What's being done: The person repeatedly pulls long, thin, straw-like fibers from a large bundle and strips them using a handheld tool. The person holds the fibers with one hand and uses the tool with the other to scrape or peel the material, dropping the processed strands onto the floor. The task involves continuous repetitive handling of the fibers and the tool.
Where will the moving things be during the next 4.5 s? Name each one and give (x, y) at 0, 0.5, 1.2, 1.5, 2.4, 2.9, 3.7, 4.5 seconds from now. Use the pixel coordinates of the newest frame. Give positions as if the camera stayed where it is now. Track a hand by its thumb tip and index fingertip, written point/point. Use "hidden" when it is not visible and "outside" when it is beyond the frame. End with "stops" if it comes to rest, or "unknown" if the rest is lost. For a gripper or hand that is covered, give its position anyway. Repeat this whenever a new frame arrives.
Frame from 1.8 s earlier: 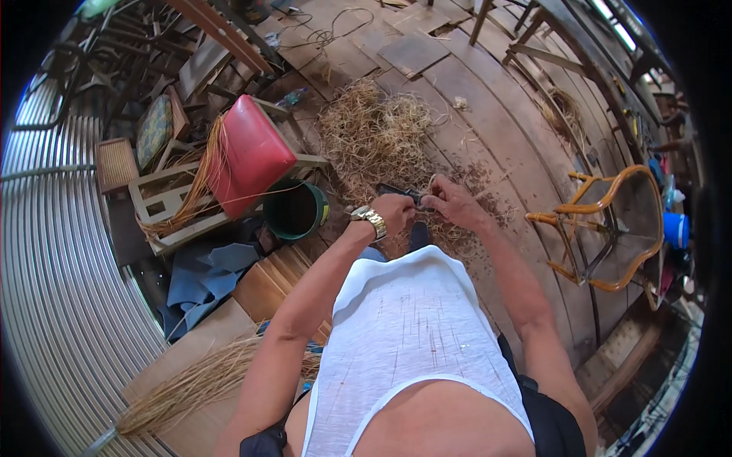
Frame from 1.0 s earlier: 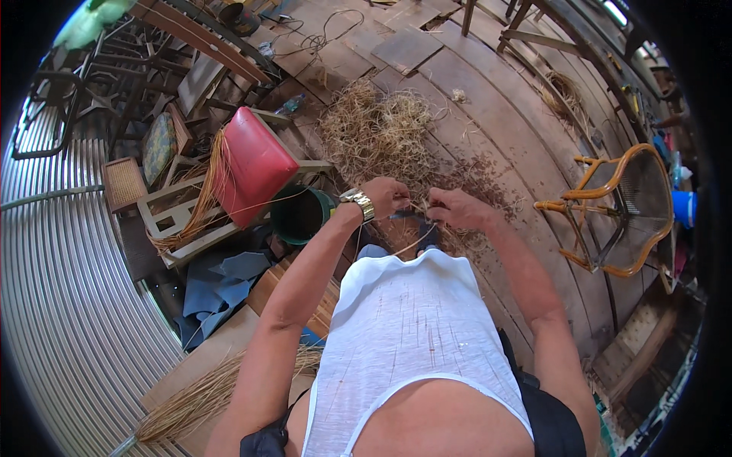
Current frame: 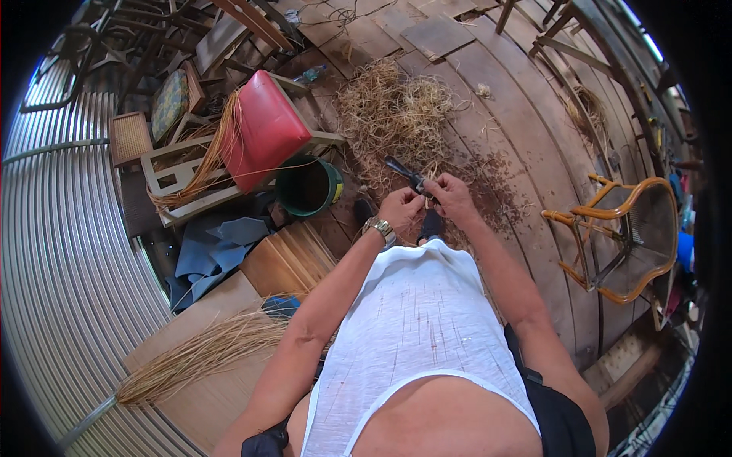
black handheld stripping tool: (412, 179) (465, 154) (426, 188) (459, 168) (419, 197) (513, 159) (544, 185) (497, 140)
long thin rattan strand: (426, 203) (415, 214) (446, 184) (433, 211) (438, 193) (414, 231) (451, 224) (297, 306)
left hand: (423, 197)/(420, 204) (346, 272)/(338, 282) (439, 199)/(432, 214) (403, 242)/(391, 249) (426, 211)/(419, 222) (295, 298)/(288, 297) (346, 260)/(338, 271) (292, 331)/(291, 334)
right hand: (427, 182)/(434, 191) (476, 156)/(479, 167) (437, 187)/(445, 198) (466, 171)/(471, 180) (433, 197)/(440, 206) (521, 161)/(524, 172) (548, 185)/(547, 195) (507, 142)/(505, 145)

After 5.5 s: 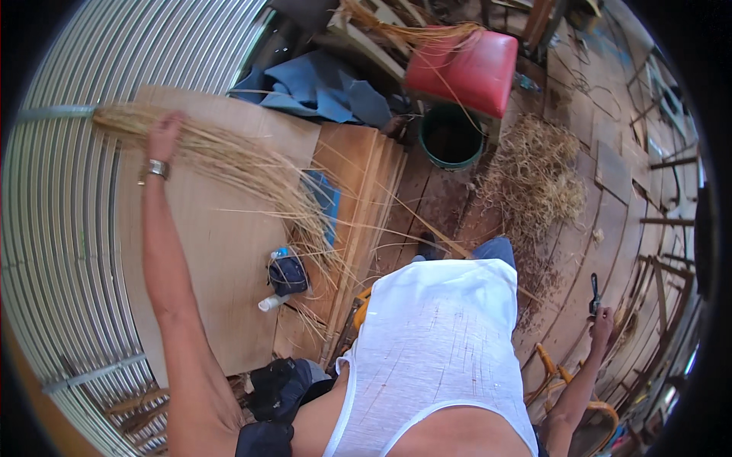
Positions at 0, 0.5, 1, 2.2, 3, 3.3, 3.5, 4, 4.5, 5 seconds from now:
black handheld stripping tool: (595, 302) (594, 251) (585, 215) hidden (509, 271) (500, 250) (498, 219) (564, 285) (548, 298) (557, 281)
long thin rattan strand: (269, 183) (195, 265) (186, 279) (159, 142) hidden hidden hidden hidden hidden hidden
left hand: (176, 114)/(181, 112) (38, 272)/(43, 268) unknown
right hand: (601, 306)/(598, 313) (600, 250)/(600, 257) (591, 214)/(593, 221) (503, 170)/(510, 184) (517, 272)/(519, 285) (506, 253)/(510, 264) (504, 227)/(502, 237) (567, 297)/(557, 297) (554, 309)/(545, 294) (561, 295)/(561, 283)

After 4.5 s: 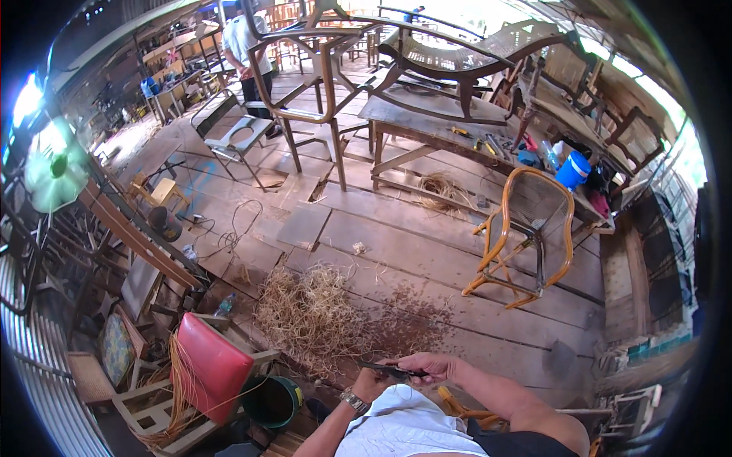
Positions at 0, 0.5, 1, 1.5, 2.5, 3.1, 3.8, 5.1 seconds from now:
black handheld stripping tool: (393, 370) (373, 375) (356, 369) (364, 369) (421, 378) (345, 378) (459, 339) (389, 348)
long thin rattan strand: hidden hidden hidden hidden (272, 392) (283, 379) (371, 391) (378, 338)
left hand: (398, 381)/(399, 363) (307, 353)/(305, 354) (349, 379)/(350, 351) (369, 378)/(363, 363) (274, 398)/(264, 392) (295, 405)/(299, 402) (286, 411)/(286, 411) (392, 394)/(384, 370)
right hand: (402, 364)/(391, 371) (384, 374)/(378, 365) (361, 366)/(365, 369) (364, 369)/(368, 372) (420, 370)/(428, 374) (354, 377)/(362, 381) (467, 334)/(472, 339) (401, 346)/(399, 355)

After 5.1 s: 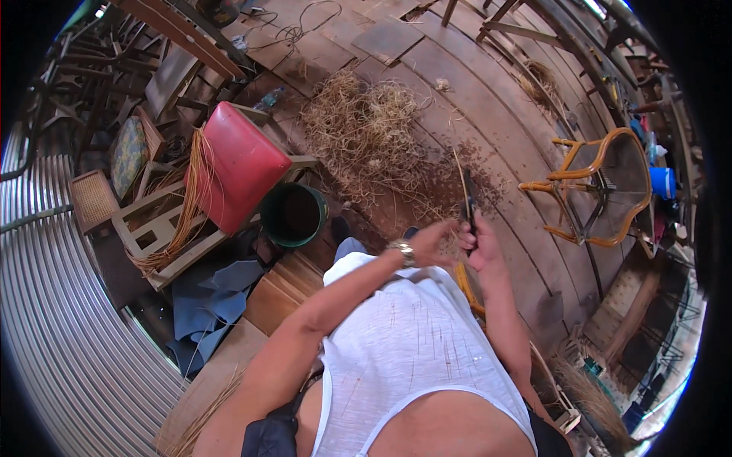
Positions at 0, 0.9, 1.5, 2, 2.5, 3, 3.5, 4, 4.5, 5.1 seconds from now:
black handheld stripping tool: (469, 206) (519, 198) (524, 224) (536, 210) (455, 248) (440, 227) (397, 228) (460, 193) (421, 209) (448, 209)
long thin rattan strand: (463, 189) (380, 231) (441, 233) (378, 204) (446, 210) (467, 232) (421, 230) (395, 245) (425, 228) (393, 248)
left hand: (451, 259)/(451, 227) (347, 231)/(342, 231) (350, 222)/(347, 224) (271, 218)/(269, 217) (430, 216)/(428, 221) (439, 243)/(435, 245) (404, 243)/(394, 248) (273, 285)/(257, 266) (419, 226)/(409, 232) (331, 259)/(309, 241)
right hand: (483, 211)/(476, 219) (525, 202)/(526, 207) (533, 232)/(529, 238) (544, 217)/(541, 226) (470, 249)/(468, 254) (453, 234)/(452, 242) (409, 231)/(412, 242) (470, 196)/(471, 206) (431, 209)/(435, 222) (457, 212)/(458, 226)

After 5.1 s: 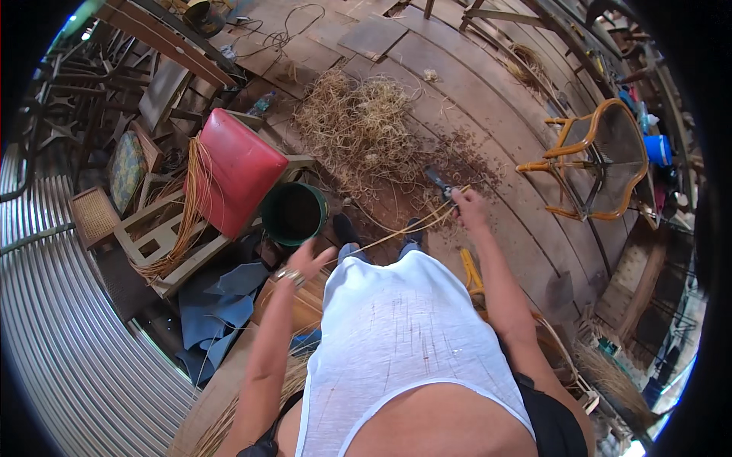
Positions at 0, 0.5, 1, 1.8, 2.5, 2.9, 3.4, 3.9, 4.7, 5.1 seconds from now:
black handheld stripping tool: (445, 189) (427, 198) (459, 181) (531, 231) (442, 213) (458, 214) (485, 196) (429, 227) (357, 255) (456, 133)
long thin rattan strand: (395, 234) (381, 212) (401, 246) (279, 202) (340, 242) (343, 236) (375, 221) (434, 235) (370, 228) (396, 260)
left hand: (333, 251)/(311, 236) (396, 234)/(387, 239) (294, 272)/(271, 250) (235, 204)/(242, 212) (449, 231)/(442, 238) (433, 254)/(423, 259) (352, 193)/(339, 189) (440, 198)/(433, 185) (376, 267)/(376, 280) (313, 384)/(313, 388)
right hand: (454, 191)/(457, 205) (435, 197)/(437, 210) (467, 181)/(471, 195) (537, 230)/(535, 239) (459, 217)/(460, 223) (467, 215)/(466, 226) (495, 204)/(495, 207) (442, 229)/(444, 233) (367, 245)/(378, 249) (463, 129)/(468, 137)

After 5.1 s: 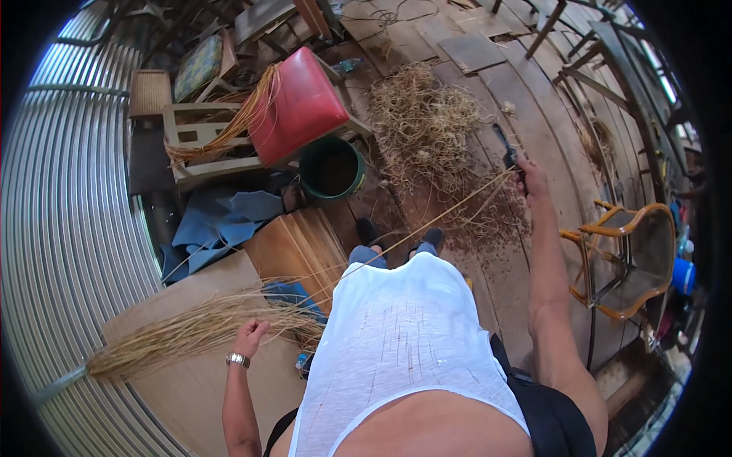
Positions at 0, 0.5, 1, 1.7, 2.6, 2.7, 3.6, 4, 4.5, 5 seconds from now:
black handheld stripping tool: (510, 155) (428, 205) (500, 209) (546, 169) (430, 178) (489, 183) (441, 174) (581, 238) (441, 165) (533, 184)
long thin rattan strand: (406, 238) (437, 223) (418, 239) (435, 202) (411, 191) (410, 199) (440, 188) (357, 177) (405, 178) (421, 206)
left hand: (270, 321)/(267, 325) (435, 227)/(428, 238) (305, 259)/(296, 275) (315, 231)/(301, 247) (395, 195)/(379, 200) (338, 207)/(324, 215) (438, 190)/(428, 197) (230, 198)/(231, 213) (444, 197)/(439, 202) (292, 218)/(291, 219)
right hand: (518, 154)/(519, 165) (438, 208)/(441, 220) (509, 212)/(509, 224) (554, 173)/(551, 183) (440, 181)/(437, 191) (498, 187)/(494, 197) (450, 178)/(452, 191) (585, 239)/(579, 245) (458, 167)/(459, 175) (543, 184)/(542, 193)

